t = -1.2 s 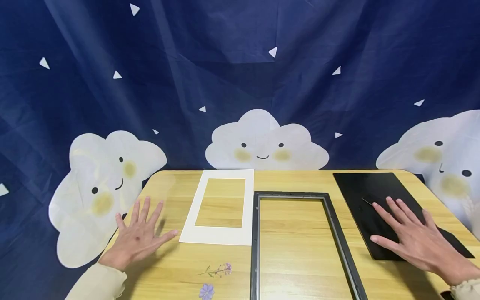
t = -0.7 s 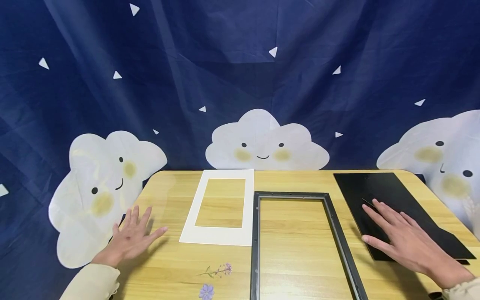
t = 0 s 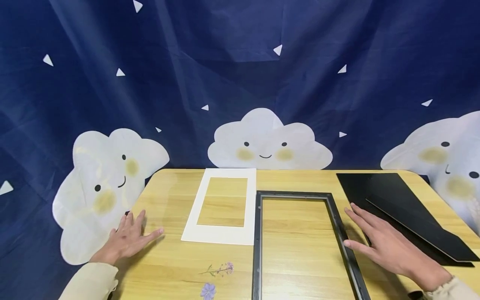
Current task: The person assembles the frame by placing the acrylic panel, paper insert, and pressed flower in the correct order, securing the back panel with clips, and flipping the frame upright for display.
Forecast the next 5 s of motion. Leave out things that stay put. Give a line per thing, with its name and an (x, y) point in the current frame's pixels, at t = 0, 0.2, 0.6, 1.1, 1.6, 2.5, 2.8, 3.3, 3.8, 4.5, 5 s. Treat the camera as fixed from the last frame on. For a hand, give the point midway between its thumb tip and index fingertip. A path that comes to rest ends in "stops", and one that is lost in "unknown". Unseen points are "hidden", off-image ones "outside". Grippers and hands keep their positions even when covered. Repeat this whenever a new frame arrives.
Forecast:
clear acrylic panel: (164, 203) (164, 203) (164, 203) (164, 203) (164, 203) (164, 203) (164, 203) (162, 204) (150, 204) (146, 201) (135, 197)
left hand: (149, 221) (146, 223) (143, 226) (142, 228) (140, 228) (138, 230) (139, 231) (137, 232) (107, 218) (105, 211) (86, 202)
right hand: (345, 227) (336, 228) (326, 230) (326, 231) (330, 230) stops

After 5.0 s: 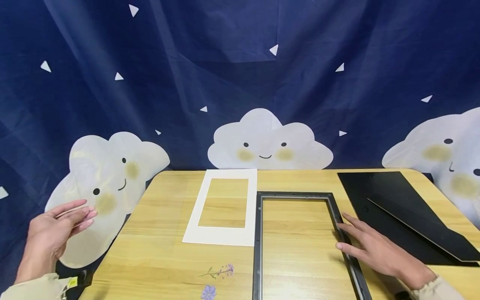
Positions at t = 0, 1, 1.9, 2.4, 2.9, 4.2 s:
clear acrylic panel: (135, 200) (149, 200) (186, 205) (207, 214) (226, 222) (262, 234)
left hand: (87, 206) (88, 208) (128, 207) (153, 215) (173, 221) (211, 239)
right hand: (335, 236) (334, 237) (341, 239) (342, 242) (343, 243) (336, 245)

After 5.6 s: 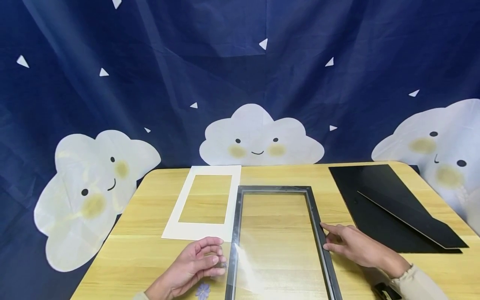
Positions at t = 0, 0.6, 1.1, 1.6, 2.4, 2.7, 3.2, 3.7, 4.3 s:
left hand: (219, 255) (224, 255) (229, 263) (234, 267) (236, 267) (236, 267) (238, 266) (239, 264) (238, 258)

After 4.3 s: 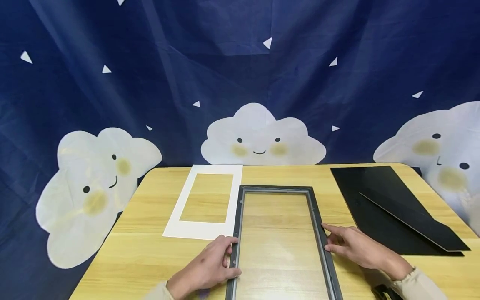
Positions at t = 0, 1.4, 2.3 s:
left hand: (240, 258) (249, 247) unknown
right hand: (322, 238) (310, 239) (310, 235)

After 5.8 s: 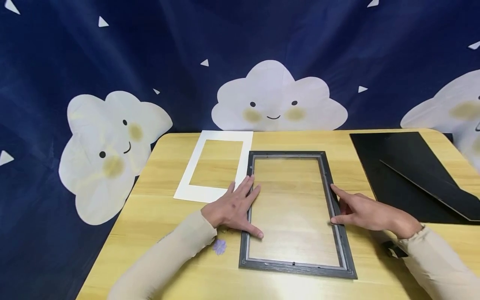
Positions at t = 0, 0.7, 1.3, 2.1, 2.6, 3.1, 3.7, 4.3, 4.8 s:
white paper mat insert: (217, 165) (217, 165) (217, 165) (217, 165) (217, 165) (218, 167) (218, 166) (216, 163) (206, 157)
left hand: (261, 210) (261, 213) (226, 185) (181, 186) (182, 189) (182, 190) (182, 188) (183, 177) (174, 174)

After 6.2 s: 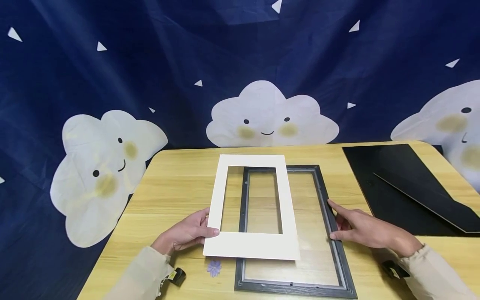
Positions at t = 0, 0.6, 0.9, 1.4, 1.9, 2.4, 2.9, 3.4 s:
white paper mat insert: (252, 202) (267, 211) (271, 212) (274, 212) (279, 215) (283, 217) stops
left hand: (219, 223) (235, 236) (238, 238) (243, 239) (248, 240) (250, 244) (248, 245) (248, 240)

